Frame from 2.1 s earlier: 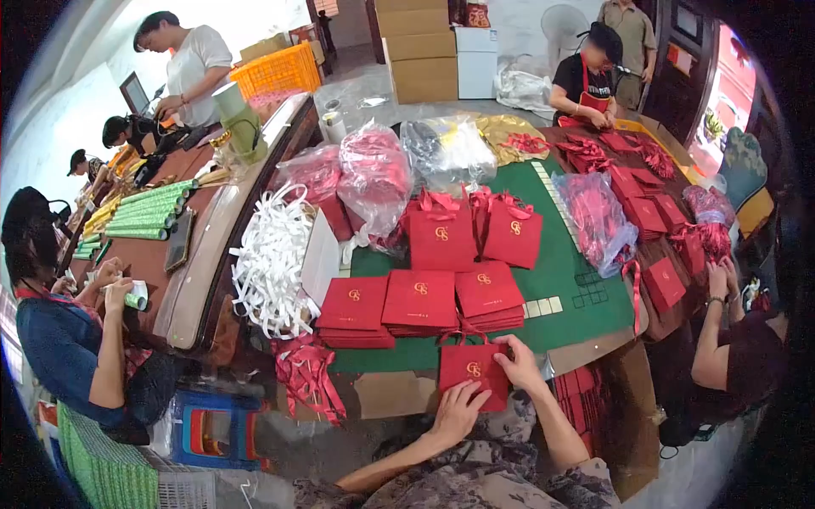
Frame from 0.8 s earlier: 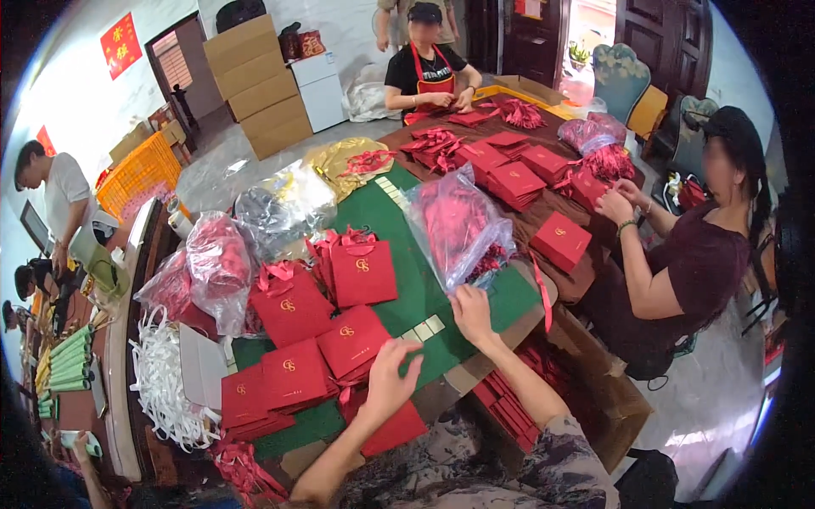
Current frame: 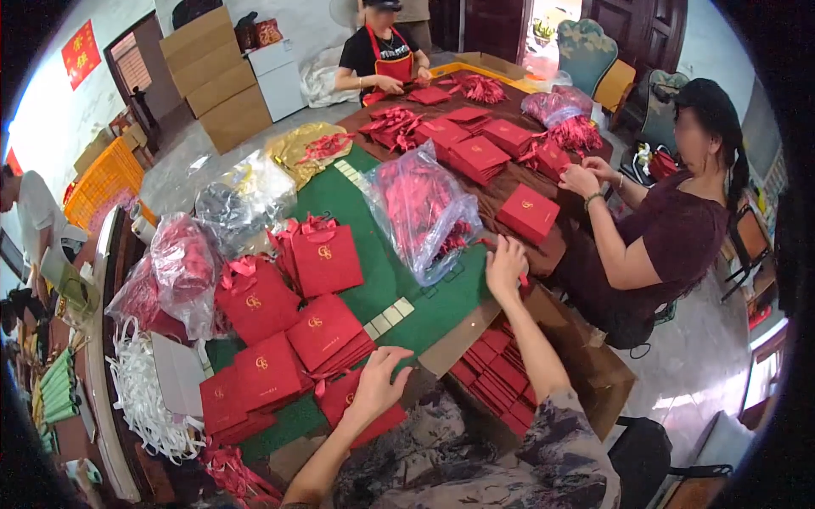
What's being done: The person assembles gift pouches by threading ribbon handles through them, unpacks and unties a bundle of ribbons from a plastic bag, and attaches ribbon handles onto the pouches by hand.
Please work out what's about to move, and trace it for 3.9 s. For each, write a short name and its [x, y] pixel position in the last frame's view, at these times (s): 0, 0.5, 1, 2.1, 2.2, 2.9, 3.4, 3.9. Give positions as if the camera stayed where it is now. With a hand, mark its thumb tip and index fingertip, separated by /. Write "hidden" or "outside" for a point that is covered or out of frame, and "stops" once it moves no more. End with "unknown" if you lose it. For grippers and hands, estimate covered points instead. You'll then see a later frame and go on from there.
single red ribbon handle: [521, 274] [496, 256] [505, 258] [364, 401] [367, 393] [354, 383] stops
left hand: [409, 371]/[409, 354] [373, 421]/[371, 410] [369, 427]/[369, 418] [386, 405]/[381, 388] [377, 395]/[369, 377] [366, 391]/[356, 381] [358, 391]/[357, 382] [358, 394]/[359, 386]
right hand: [491, 250]/[500, 238] [499, 262]/[506, 254] [518, 260]/[520, 259] [384, 394]/[379, 390] [396, 380]/[391, 377] [378, 380]/[381, 375] [376, 385]/[378, 381] [376, 389]/[377, 384]

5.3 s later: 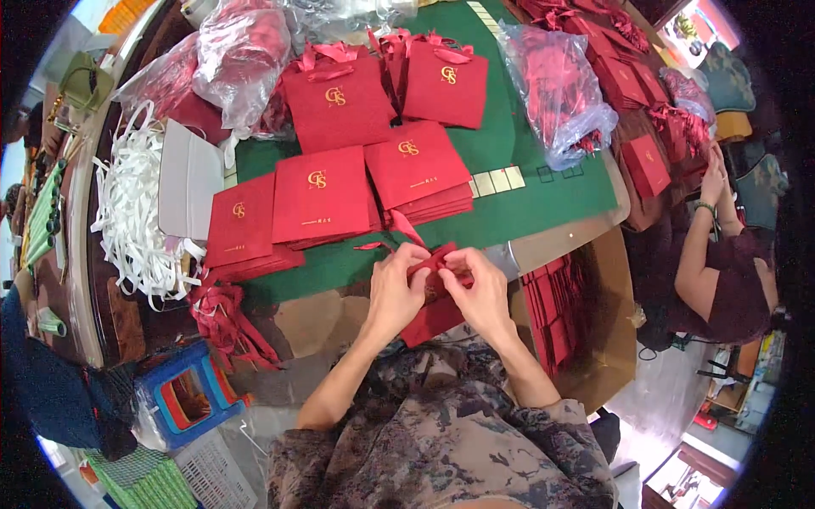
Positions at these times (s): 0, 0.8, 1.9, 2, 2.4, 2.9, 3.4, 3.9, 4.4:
red gift pouch with gold logo: [430, 298] [415, 296] [409, 290] [409, 290] [406, 293] stops
single red ribbon handle: [433, 263] [453, 287] [438, 271] [445, 274] [446, 280] [447, 276] [433, 279] [409, 279] [391, 272]
left hand: [425, 269]/[423, 256] [430, 281]/[438, 275] [417, 254]/[413, 249] [416, 254]/[410, 250] [439, 287]/[450, 269] [423, 285]/[429, 259] [443, 296]/[447, 279] [365, 275]/[363, 258] [370, 278]/[371, 269]
right hand: [444, 270]/[451, 263] [455, 267]/[449, 261] [454, 291]/[467, 284] [458, 290]/[469, 288] [448, 284]/[453, 279] [474, 281]/[476, 273] [451, 295]/[445, 287] [412, 291]/[411, 280] [398, 283]/[402, 276]

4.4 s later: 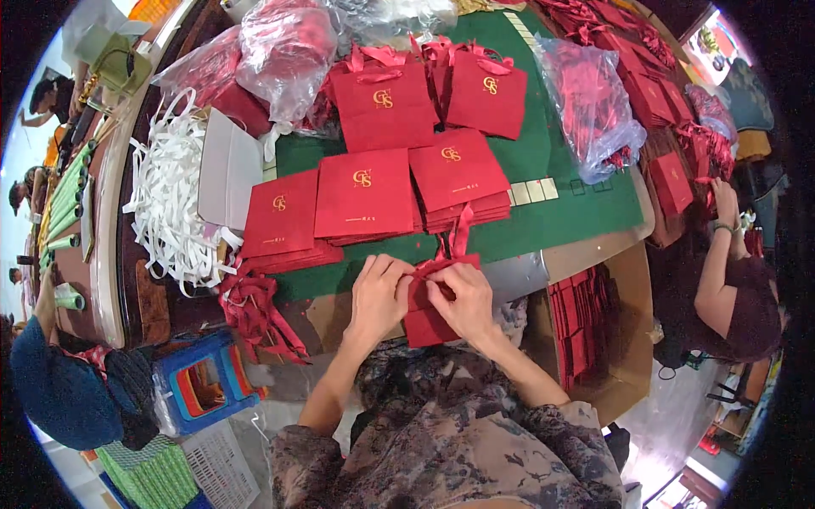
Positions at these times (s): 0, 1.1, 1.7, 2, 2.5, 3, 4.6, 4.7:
red gift pouch with gold logo: [442, 300] [450, 296] [452, 305] [454, 307] [457, 311] stops
single red ribbon handle: [427, 274] [428, 275] [451, 297] [464, 315] [457, 306] [461, 305] [476, 230] [476, 228]
left hand: [406, 278]/[407, 270] [412, 280]/[409, 274] [431, 293]/[434, 286] [436, 296]/[440, 290] [442, 271]/[433, 260] [446, 261]/[440, 260] [449, 329]/[442, 285] [450, 329]/[444, 288]
right hand: [433, 285]/[437, 278] [433, 287]/[438, 280] [449, 274]/[456, 269] [449, 282]/[450, 280] [447, 251]/[446, 255] [470, 247]/[483, 248] [498, 195]/[494, 194] [501, 197]/[498, 196]

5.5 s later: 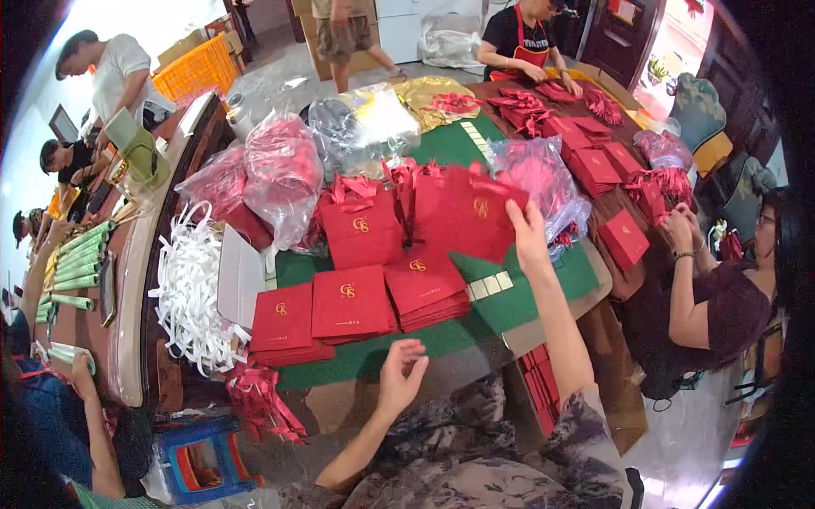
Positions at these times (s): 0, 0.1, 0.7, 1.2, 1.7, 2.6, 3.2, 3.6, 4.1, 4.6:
red gift pouch with gold logo: [480, 216] [469, 193] [452, 224] stops
single red ribbon handle: [488, 183] [478, 161] [454, 189] [454, 189] hidden hidden hidden hidden hidden hidden
clear plastic bag of red ribbons: [545, 188] [545, 188] [545, 188] [545, 188] [545, 188] [541, 200] [538, 192] [531, 190] [535, 195] [528, 196]
red gift pouch with gold logo: [423, 277] [423, 277] [423, 277] [430, 295] [430, 349] [438, 358] stops
tied bundle of red ribbons: hidden hidden hidden hidden hidden hidden [560, 217] [560, 217] [558, 220] [540, 221]
left hand: [425, 359]/[416, 343] [425, 371]/[417, 357] [419, 368]/[416, 358] [415, 361]/[409, 350] [403, 376]/[394, 364] [513, 296]/[520, 281] [498, 216]/[509, 208] [495, 204]/[505, 181] [526, 257]/[531, 252] [504, 231]/[498, 216]
right hand: [509, 202]/[504, 190] [498, 180]/[494, 170] [467, 231]/[479, 233] [460, 306]/[472, 298] [518, 281]/[529, 271] [509, 281]/[512, 274] [540, 256]/[547, 241] [517, 242]/[526, 230] [527, 250]/[531, 237] [502, 234]/[529, 235]

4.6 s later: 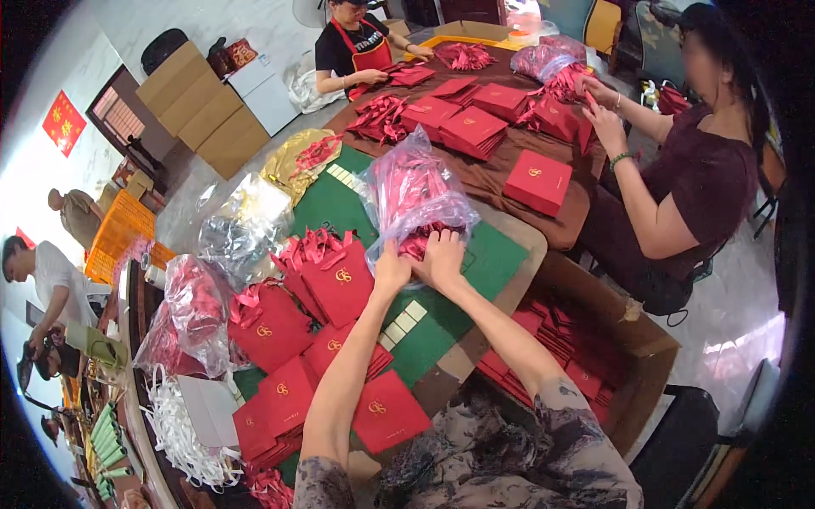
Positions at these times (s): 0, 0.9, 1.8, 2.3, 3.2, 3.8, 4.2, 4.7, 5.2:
tied bundle of red ribbons: [420, 232] [422, 249] [430, 270] [428, 280] [429, 305] [426, 300] [444, 308] stops
left hand: [403, 254]/[393, 241] [403, 253]/[407, 248] [426, 260]/[395, 241] [420, 282]/[397, 251] [431, 275]/[414, 271] [427, 288]/[424, 275] [438, 291]/[435, 271] [443, 285]/[426, 274] [443, 288]/[425, 275]
right hand: [405, 256]/[434, 240] [429, 267]/[449, 238] [452, 240]/[445, 226] [452, 225]/[444, 211] [436, 309]/[436, 298] [438, 231]/[429, 217] [455, 214]/[452, 211] [456, 249]/[466, 240] [484, 263]/[478, 251]

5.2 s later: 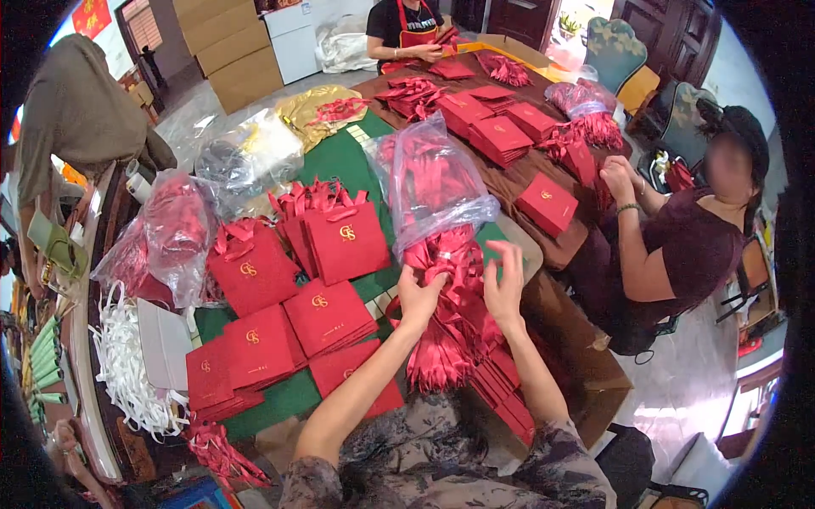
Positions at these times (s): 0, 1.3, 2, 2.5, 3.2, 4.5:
tied bundle of red ribbons: [447, 295] [531, 281] [453, 298] [454, 296] [449, 298] [440, 303]
left hand: [444, 273]/[429, 256] [501, 335]/[504, 315] [439, 275]/[431, 275] [431, 274]/[430, 278] [447, 292]/[434, 294] [439, 305]/[428, 295]
right hand: [493, 259]/[492, 246] [525, 273]/[521, 263] [451, 279]/[462, 264] [450, 376]/[450, 367] [466, 293]/[469, 289] [470, 303]/[471, 296]

